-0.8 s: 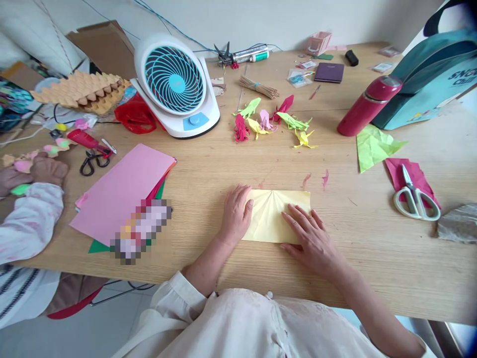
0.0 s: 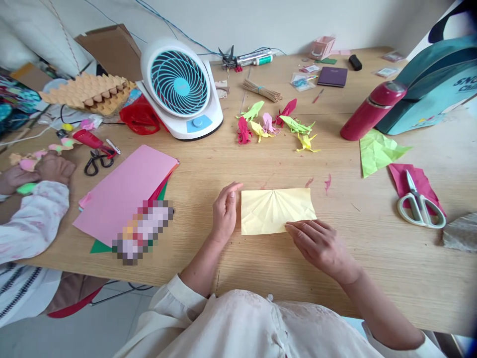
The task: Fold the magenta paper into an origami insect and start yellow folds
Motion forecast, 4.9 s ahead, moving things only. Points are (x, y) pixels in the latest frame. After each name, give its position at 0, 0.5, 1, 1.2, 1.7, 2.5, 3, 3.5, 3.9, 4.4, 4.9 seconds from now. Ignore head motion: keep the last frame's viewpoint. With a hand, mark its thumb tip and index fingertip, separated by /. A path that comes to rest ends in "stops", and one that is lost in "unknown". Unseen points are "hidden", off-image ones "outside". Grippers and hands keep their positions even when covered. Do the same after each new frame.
pale yellow paper sheet: (277, 211) (271, 255) (269, 252) (270, 251) (272, 227) (275, 223) (268, 225) (274, 230) stops
left hand: (232, 192)/(243, 185) (227, 186)/(253, 193) (234, 190)/(250, 208) (235, 189)/(249, 208) (220, 188)/(234, 194) (226, 188)/(234, 193) (274, 245)/(279, 225) (278, 254)/(283, 232) (280, 257)/(285, 232) unknown
right hand: (297, 235)/(283, 230) (305, 212)/(298, 214) (288, 274)/(276, 252) (283, 290)/(274, 264) (294, 252)/(281, 244) (291, 249)/(281, 242) (298, 230)/(292, 225) (303, 208)/(304, 211) (300, 211)/(301, 210) (302, 219)/(296, 217) (303, 209)/(301, 199)

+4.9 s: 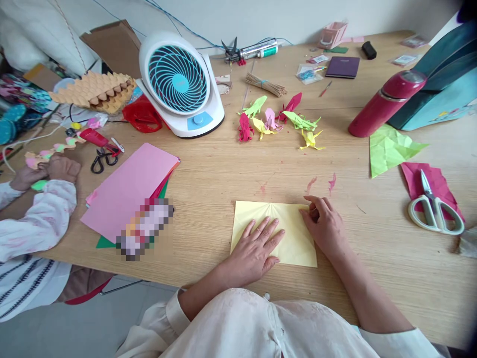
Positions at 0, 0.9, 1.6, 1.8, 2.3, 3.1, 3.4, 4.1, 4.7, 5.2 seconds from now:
left hand: (278, 258)/(285, 233) (275, 253)/(274, 223) (278, 239)/(271, 208) (276, 238)/(270, 206) (273, 233)/(275, 205) (268, 230)/(271, 204) (274, 233)/(275, 207) (279, 232)/(273, 203) (270, 222)/(269, 197) (264, 222)/(257, 197)
right hand: (304, 210)/(302, 200) (283, 227)/(291, 202) (284, 225)/(293, 200) (285, 223)/(293, 199) (255, 227)/(259, 202) (279, 219)/(288, 193) (279, 219)/(288, 195) (283, 213)/(288, 191) (271, 217)/(277, 194) (283, 211)/(295, 192)

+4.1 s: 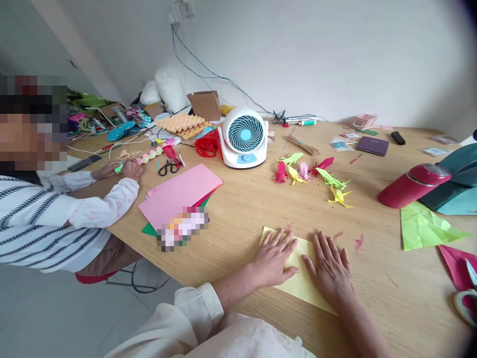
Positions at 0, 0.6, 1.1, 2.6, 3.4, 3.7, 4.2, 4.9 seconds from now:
pale yellow paper sheet: (300, 267) (300, 267) (300, 267) (300, 260) (301, 265) (293, 240) (283, 228) (283, 229)
white-handled scissors: (470, 293) (470, 293) (470, 293) outside (438, 317) (417, 329) (332, 319) (337, 318)
left hand: (301, 271)/(298, 241) (293, 259)/(295, 235) (287, 257)/(283, 231) (290, 253)/(296, 236) (295, 255)/(295, 241) (291, 235)/(285, 231) (273, 220)/(274, 220) (273, 221)/(275, 221)
right hand: (306, 255)/(315, 234) (294, 254)/(303, 234) (307, 252)/(321, 237) (472, 296)/outside unknown

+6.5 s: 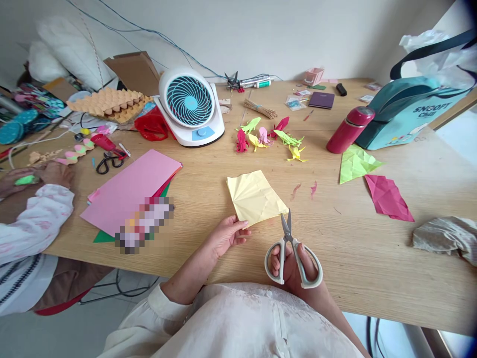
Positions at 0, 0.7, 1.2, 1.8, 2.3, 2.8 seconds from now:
pale yellow paper sheet: (255, 197) (256, 221) (262, 246) stops
white-handled scissors: (290, 247) (307, 280) (309, 317) (314, 321) stops
left hand: (252, 222)/(248, 221) (250, 253)/(243, 245) (258, 257)/(256, 237) (287, 254)/(276, 227) (289, 261)/(277, 232) (289, 260)/(276, 231)
right hand: (301, 242)/(278, 254) (317, 278)/(294, 295) (321, 315)/(296, 334) (329, 323)/(303, 339) (327, 325)/(304, 345) (328, 328)/(309, 350)

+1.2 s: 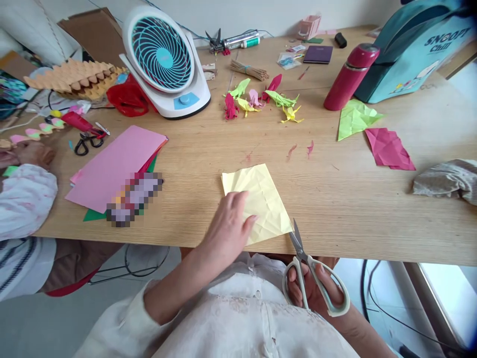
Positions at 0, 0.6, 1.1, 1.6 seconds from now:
left hand: (251, 215)/(249, 197) (282, 214)/(270, 189) (285, 219)/(272, 194) (285, 219)/(271, 194)
right hand: (317, 261)/(293, 280) (325, 268)/(299, 284) (323, 270)/(300, 289) (324, 273)/(305, 293)

